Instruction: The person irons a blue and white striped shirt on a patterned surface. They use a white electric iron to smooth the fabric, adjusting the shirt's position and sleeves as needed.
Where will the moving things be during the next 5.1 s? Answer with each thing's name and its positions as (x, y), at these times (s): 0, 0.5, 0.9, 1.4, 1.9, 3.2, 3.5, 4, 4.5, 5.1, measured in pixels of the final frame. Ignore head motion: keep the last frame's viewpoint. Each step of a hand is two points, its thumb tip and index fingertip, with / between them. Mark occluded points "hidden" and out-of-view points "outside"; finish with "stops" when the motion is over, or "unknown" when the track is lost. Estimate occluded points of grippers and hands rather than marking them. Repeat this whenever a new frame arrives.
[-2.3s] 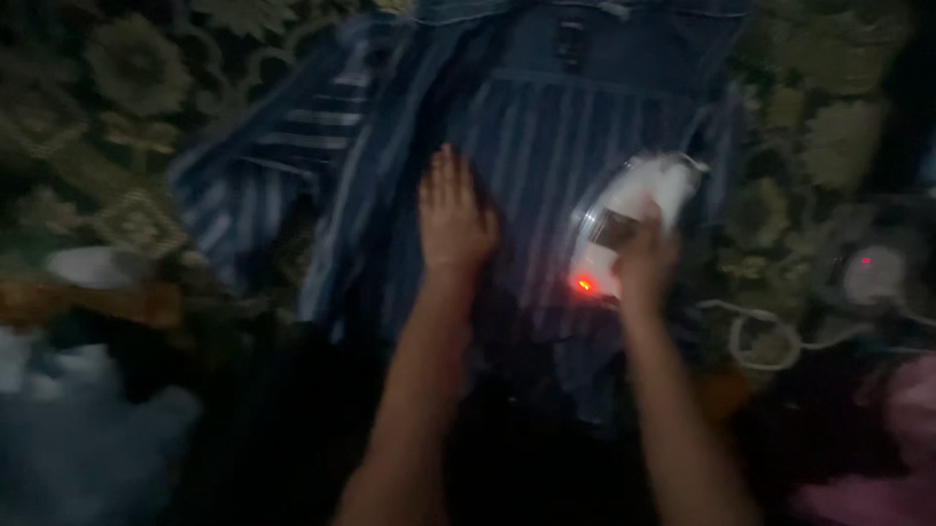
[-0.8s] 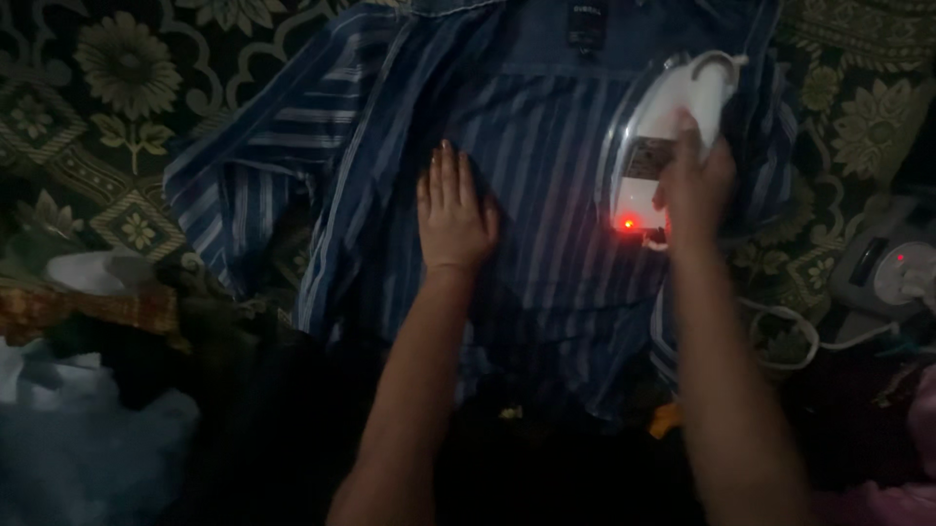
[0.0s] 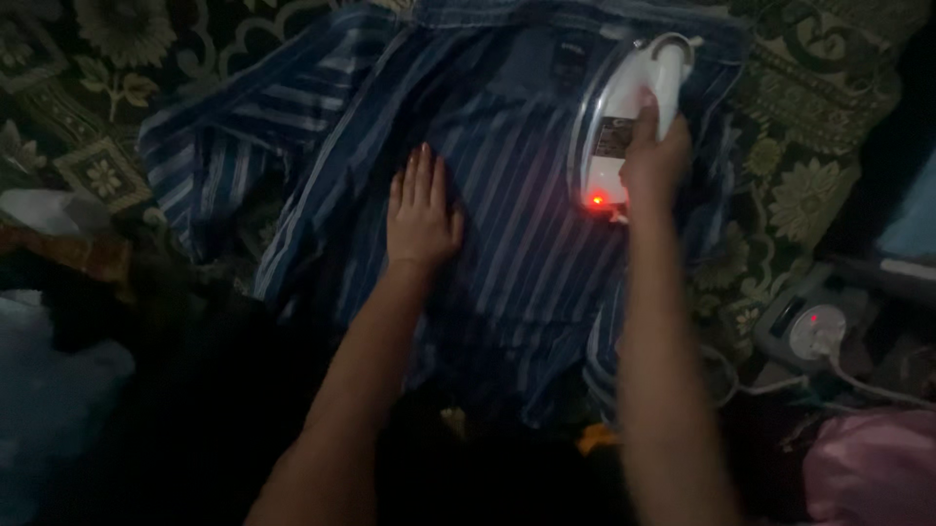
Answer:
white electric iron: (632, 127) (581, 123) (503, 157) (413, 247) (501, 157) (414, 203) (426, 290) (474, 179) (511, 250) (593, 164)
left hand: (454, 204)/(435, 155) (454, 200)/(436, 155) (402, 244)/(356, 229) (343, 278)/(310, 278) (342, 280)/(307, 282) (341, 289)/(309, 289) (343, 287)/(309, 288) (338, 285)/(305, 286) (344, 279)/(309, 279) (344, 280)/(310, 279)
right hand: (653, 93)/(651, 110) (589, 97)/(589, 103) (501, 158)/(507, 136) (389, 273)/(405, 249) (498, 156)/(524, 152) (405, 209)/(422, 168) (408, 313)/(426, 276) (474, 170)/(499, 167) (515, 236)/(528, 242) (606, 142)/(613, 146)

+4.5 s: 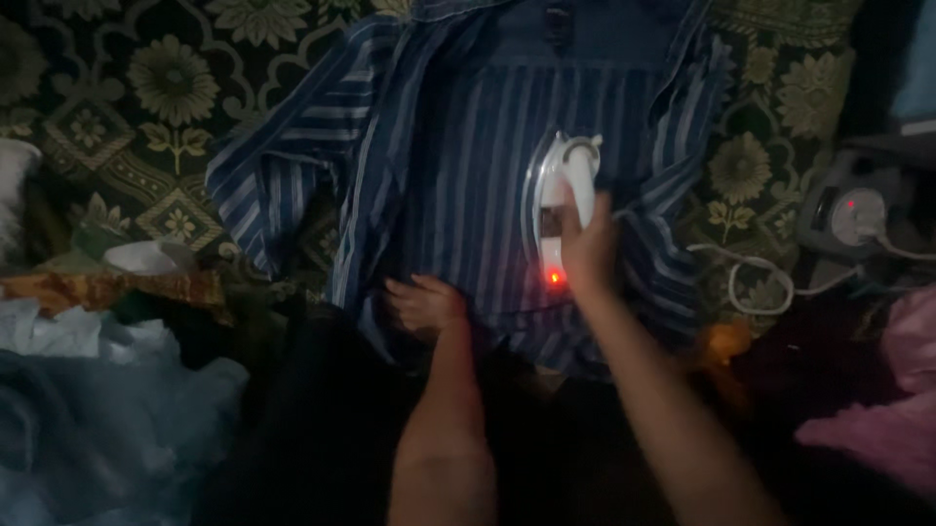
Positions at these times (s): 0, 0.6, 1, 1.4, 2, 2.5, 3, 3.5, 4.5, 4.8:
white electric iron: (565, 210) (629, 107) (631, 188) (632, 213) (651, 112) (631, 135) (583, 148) (597, 267) outside outside
left hand: (414, 273)/(383, 280) (414, 274)/(384, 280) (412, 271)/(382, 278) (410, 272)/(380, 280) (410, 276)/(379, 282) (409, 274)/(380, 280) (413, 274)/(382, 281) (418, 272)/(383, 280) (544, 228)/(505, 193) (543, 232)/(506, 195)
right hand: (567, 196)/(579, 201) (632, 94)/(638, 98) (636, 174)/(640, 172) (648, 205)/(654, 204) (681, 104)/(684, 108) (644, 130)/(649, 132) (547, 165)/(561, 126) (539, 280)/(523, 256) (912, 239)/outside (876, 171)/(926, 146)

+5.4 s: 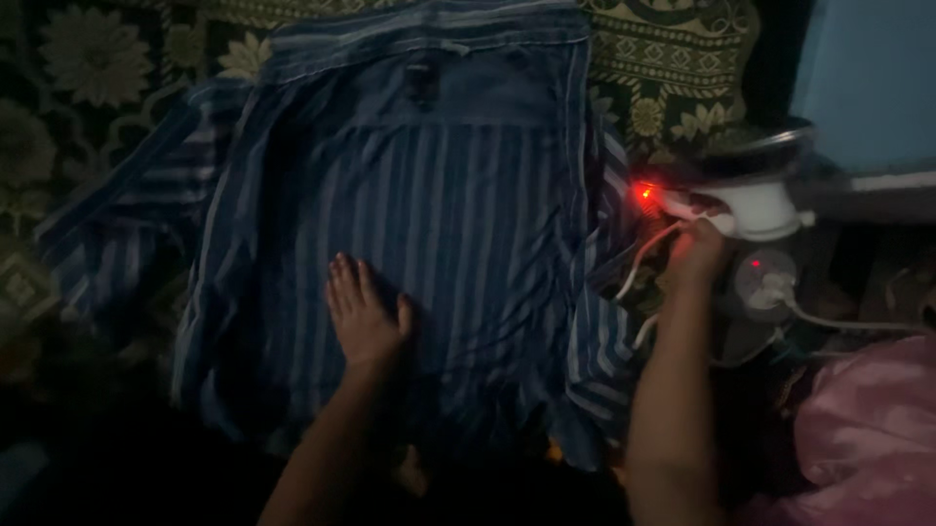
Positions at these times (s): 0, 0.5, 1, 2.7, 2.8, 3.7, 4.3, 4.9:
white electric iron: (734, 190) (688, 213) stops
blue and white striped shirt: (409, 245) (409, 245) (383, 281) hidden (165, 170) (268, 162) (264, 170) (274, 181)
left hand: (400, 297)/(354, 261) (407, 331)/(373, 295) (263, 409)/(258, 377) unknown
right hand: (693, 213)/(701, 201) (669, 295)/(668, 291) (484, 453)/(490, 433) unknown

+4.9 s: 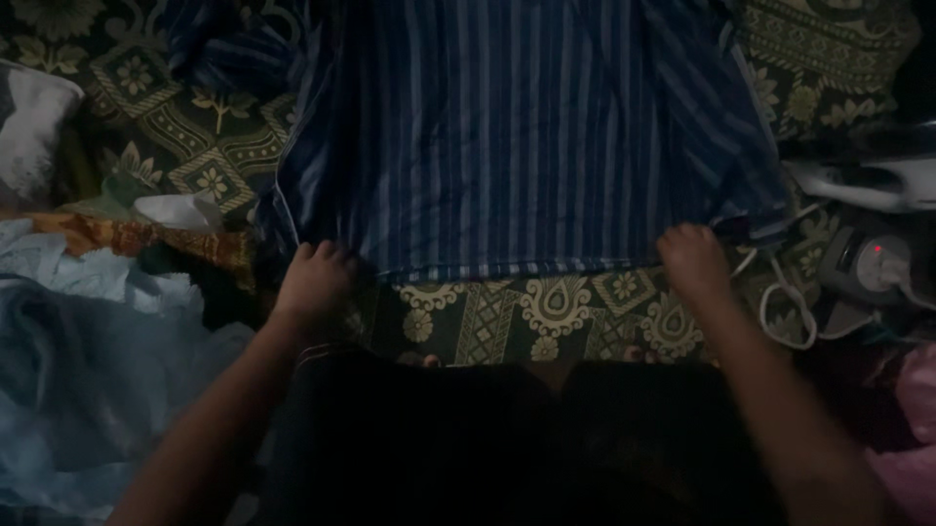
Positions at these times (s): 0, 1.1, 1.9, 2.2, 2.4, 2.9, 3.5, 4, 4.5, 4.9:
blue and white striped shirt: (512, 88) (502, 126) (493, 157) (494, 163) (498, 164) (506, 153) (525, 146) (516, 146) stops
left hand: (348, 303)/(348, 268) (416, 322)/(434, 302) (424, 358)/(432, 311) (429, 343)/(437, 313) (428, 329)/(439, 312) (436, 336)/(444, 320) (452, 343)/(455, 315) (451, 336)/(456, 314) (454, 339)/(455, 321) (447, 347)/(450, 320)
right hand: (669, 257)/(663, 248) (518, 316)/(508, 298) (464, 324)/(467, 320) (467, 329)/(465, 317) (469, 331)/(463, 316) (514, 317)/(510, 306) (529, 319)/(526, 306) (599, 285)/(601, 273) (639, 284)/(634, 281) (677, 255)/(676, 249)

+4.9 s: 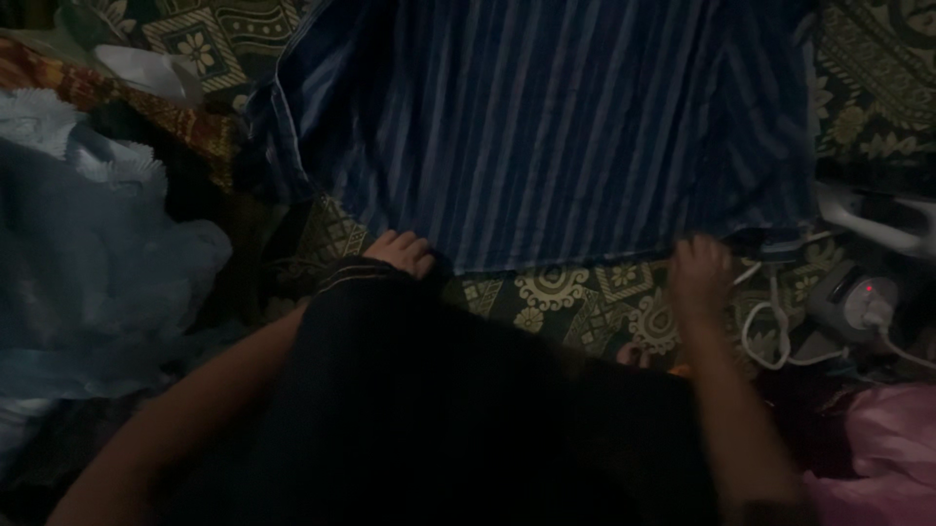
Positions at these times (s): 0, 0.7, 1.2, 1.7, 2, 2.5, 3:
blue and white striped shirt: (548, 85) (557, 60) (556, 24) (543, 36) (555, 40) (547, 37) (535, 47)
left hand: (416, 288)/(426, 261) (400, 264)/(419, 240) (354, 64)/outside (231, 30)/(207, 28) (255, 63)/(207, 25) (363, 88)/(368, 29) (374, 136)/(334, 83)
right hand: (680, 256)/(682, 249) (626, 208)/(641, 185) (380, 255)/(338, 214) (370, 251)/(342, 207) (343, 225)/(346, 196) (364, 184)/(366, 183) (670, 163)/(715, 159)

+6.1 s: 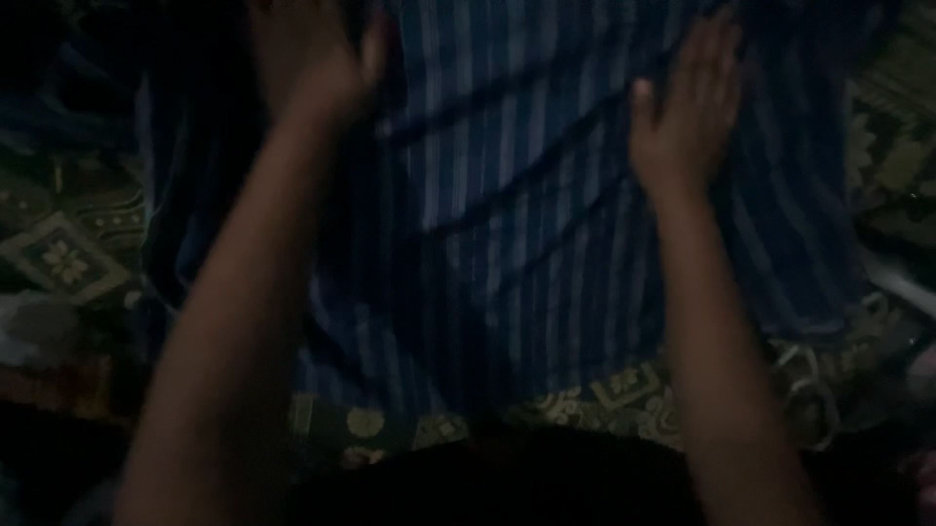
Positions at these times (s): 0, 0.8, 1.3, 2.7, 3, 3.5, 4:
white electric iron: (901, 278) (901, 278) (901, 278) outside (632, 309) (487, 374) (381, 209)
blue and white striped shirt: (512, 153) (525, 161) (521, 165) (512, 171) (512, 171) (510, 168) (477, 130)
left hand: (386, 43)/outside (469, 457)/(483, 423) (408, 468)/(417, 434) (478, 444)/(430, 377) (468, 445)/(424, 376) (286, 405)/(250, 424) (237, 385)/(271, 383)
right hand: (647, 84)/(709, 23) (736, 348)/(732, 317) (750, 372)/(747, 357) outside (657, 312)/(656, 281) (490, 380)/(496, 343) (363, 161)/(391, 155)

